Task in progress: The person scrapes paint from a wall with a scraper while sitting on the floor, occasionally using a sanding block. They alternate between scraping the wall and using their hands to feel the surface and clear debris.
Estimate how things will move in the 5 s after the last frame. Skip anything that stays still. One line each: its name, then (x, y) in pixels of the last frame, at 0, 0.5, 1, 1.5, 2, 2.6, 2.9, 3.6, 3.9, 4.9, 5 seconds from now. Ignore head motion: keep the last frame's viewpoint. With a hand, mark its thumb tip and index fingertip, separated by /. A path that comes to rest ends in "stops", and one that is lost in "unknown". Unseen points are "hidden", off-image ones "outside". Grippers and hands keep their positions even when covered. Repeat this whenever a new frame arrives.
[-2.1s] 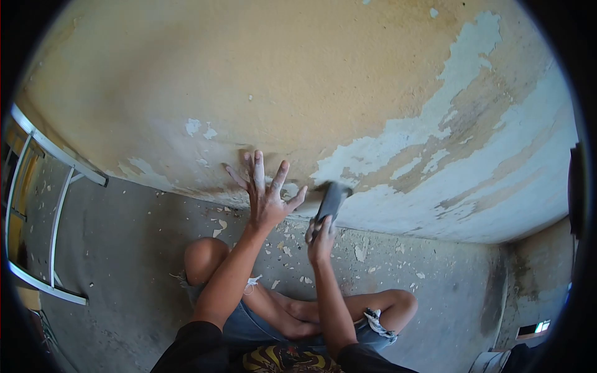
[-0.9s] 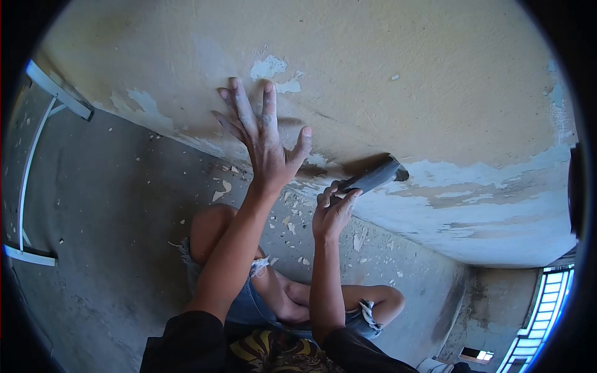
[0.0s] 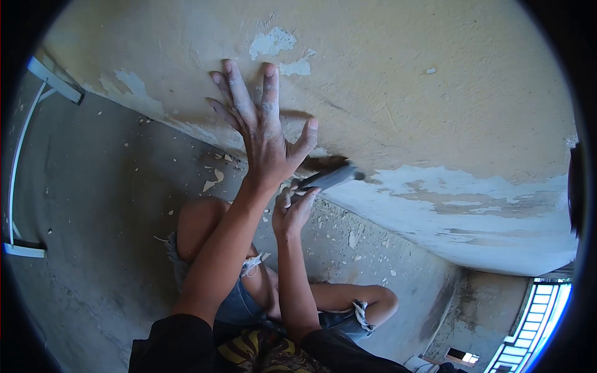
dark gray folded sandpaper: (329, 179) (300, 181) (308, 178) (324, 173) (331, 166) (296, 182) (319, 166) (332, 167) (301, 183) (321, 173) (333, 169)
right hand: (316, 189)/(300, 184) (296, 195)/(284, 187) (301, 193)/(287, 185) (308, 184)/(292, 180) (313, 177)/(298, 172) (289, 189)/(278, 184) (301, 180)/(288, 176) (314, 182)/(299, 178) (296, 194)/(282, 192) (312, 185)/(290, 180) (316, 186)/(291, 179)

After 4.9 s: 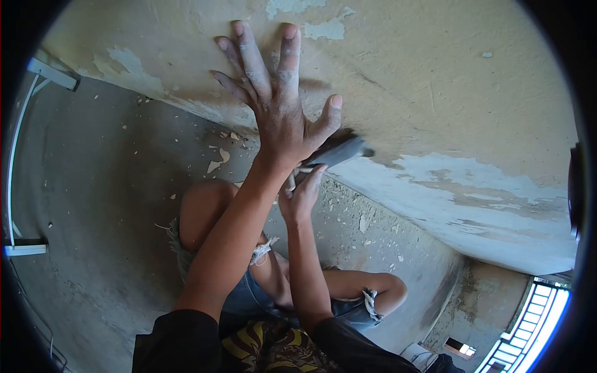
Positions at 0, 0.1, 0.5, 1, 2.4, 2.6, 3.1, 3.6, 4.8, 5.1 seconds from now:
dark gray folded sandpaper: (337, 154) (351, 150) (349, 149) (358, 235) (328, 266) (321, 263) (313, 215) (236, 123) (228, 121) (224, 121)
light gray rectangular sanding block: hidden hidden hidden hidden (350, 266) (340, 268) (310, 208) (303, 163) (306, 159) (293, 154)
right hand: (326, 167)/(303, 161) (332, 168)/(305, 161) (336, 164)/(309, 161) (361, 253)/(338, 246) (346, 275)/(345, 260) (336, 279)/(334, 266) (309, 219)/(311, 210) (301, 166)/(301, 176) (300, 161)/(311, 165) (291, 157)/(285, 166)

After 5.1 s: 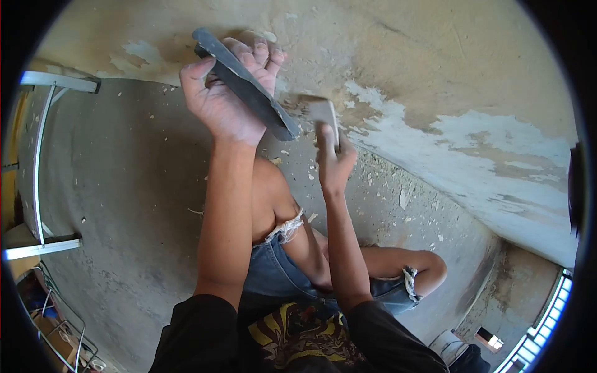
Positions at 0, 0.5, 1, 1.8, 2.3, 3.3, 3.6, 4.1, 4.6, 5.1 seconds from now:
dark gray folded sandpaper: (246, 85) (243, 84) (243, 83) (241, 83) (239, 83) (250, 82) (234, 83) (231, 86) (240, 88) (258, 88)
light gray rectangular sanding block: (326, 123) (318, 122) (334, 112) (338, 119) (368, 152) (351, 132) (337, 139) (349, 143) (366, 150) (343, 131)
left hand: (192, 65)/(232, 62) (190, 62)/(228, 63) (195, 66)/(230, 68) (196, 62)/(235, 67) (194, 65)/(226, 67) (208, 56)/(246, 63) (190, 59)/(228, 66) (190, 60)/(226, 65) (199, 61)/(235, 66) (223, 58)/(257, 67)
right hand: (324, 126)/(319, 136) (319, 119)/(310, 136) (335, 117)/(321, 130) (340, 115)/(326, 132) (364, 155)/(357, 160) (346, 136)/(354, 139) (334, 142)/(343, 147) (343, 145)/(353, 149) (363, 155)/(371, 159) (345, 136)/(353, 138)

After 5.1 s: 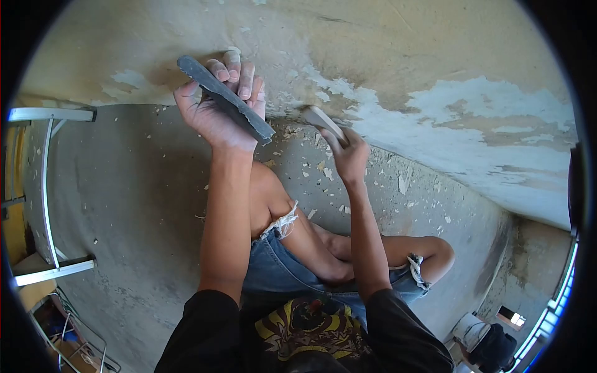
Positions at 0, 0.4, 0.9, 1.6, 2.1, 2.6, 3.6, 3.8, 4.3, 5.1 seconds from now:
dark gray folded sandpaper: (226, 99) (221, 99) (226, 102) (236, 102) (236, 104) (233, 103) (240, 105) (240, 101) (240, 104) (231, 101)
light gray rectangular sanding block: (326, 125) (343, 158) (361, 153) (312, 134) (315, 124) (316, 106) (322, 130) (316, 134) (308, 126) (281, 122)
left hand: (191, 79)/(222, 81) (183, 80)/(214, 82) (188, 85)/(217, 81) (195, 89)/(228, 83) (188, 79)/(229, 80) (191, 84)/(228, 84) (202, 91)/(235, 90) (193, 76)/(232, 79) (196, 81)/(235, 86) (190, 83)/(223, 82)
right hand: (327, 130)/(337, 130) (341, 163)/(343, 168) (353, 159)/(352, 157) (312, 140)/(308, 134) (314, 129)/(311, 125) (314, 115)/(310, 108) (320, 139)/(314, 141) (315, 139)/(308, 139) (309, 138)/(301, 139) (283, 128)/(281, 128)

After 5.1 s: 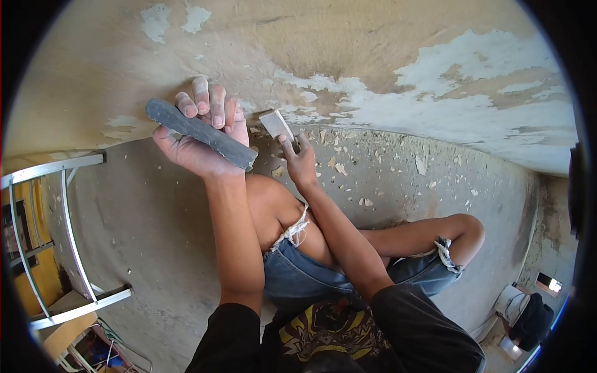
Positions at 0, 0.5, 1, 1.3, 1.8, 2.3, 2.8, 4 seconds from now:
dark gray folded sandpaper: (201, 133) (197, 134) (184, 137) (186, 136) (186, 132) (185, 136) (193, 135) (192, 140)
light gray rectangular sanding block: (278, 129) (270, 118) (278, 124) (279, 112) (275, 107) (295, 121) (377, 90) (488, 110)
left hand: (158, 128)/(188, 117) (159, 128)/(185, 121) (144, 134)/(171, 122) (149, 127)/(173, 123) (147, 127)/(173, 122) (146, 133)/(171, 123) (155, 125)/(182, 121) (154, 124)/(181, 119)
right hand: (280, 134)/(280, 134) (277, 125)/(278, 121) (284, 133)/(283, 134) (285, 120)/(284, 125) (280, 118)/(283, 120) (302, 131)/(302, 139) (389, 103)/(374, 108) (486, 139)/(479, 105)

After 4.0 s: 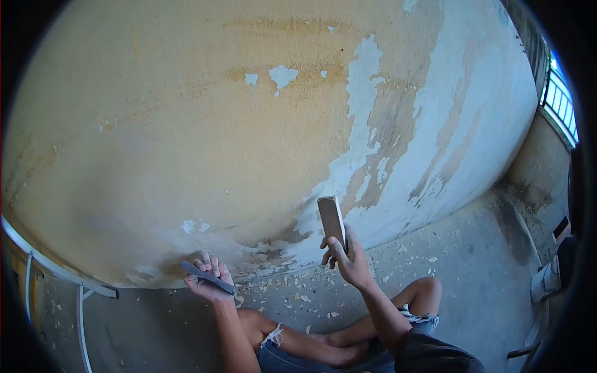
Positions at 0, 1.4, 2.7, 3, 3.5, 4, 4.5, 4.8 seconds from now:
light gray rectangular sanding block: (332, 224) (291, 154) (305, 66) (354, 110) (413, 73) (364, 129) (353, 140) (363, 116)
right hand: (331, 238)/(331, 223) (287, 152)/(282, 164) (306, 60)/(307, 85) (356, 107)/(345, 117) (410, 70)/(389, 74) (368, 123)/(356, 136) (357, 131)/(342, 144) (369, 106)/(349, 119)

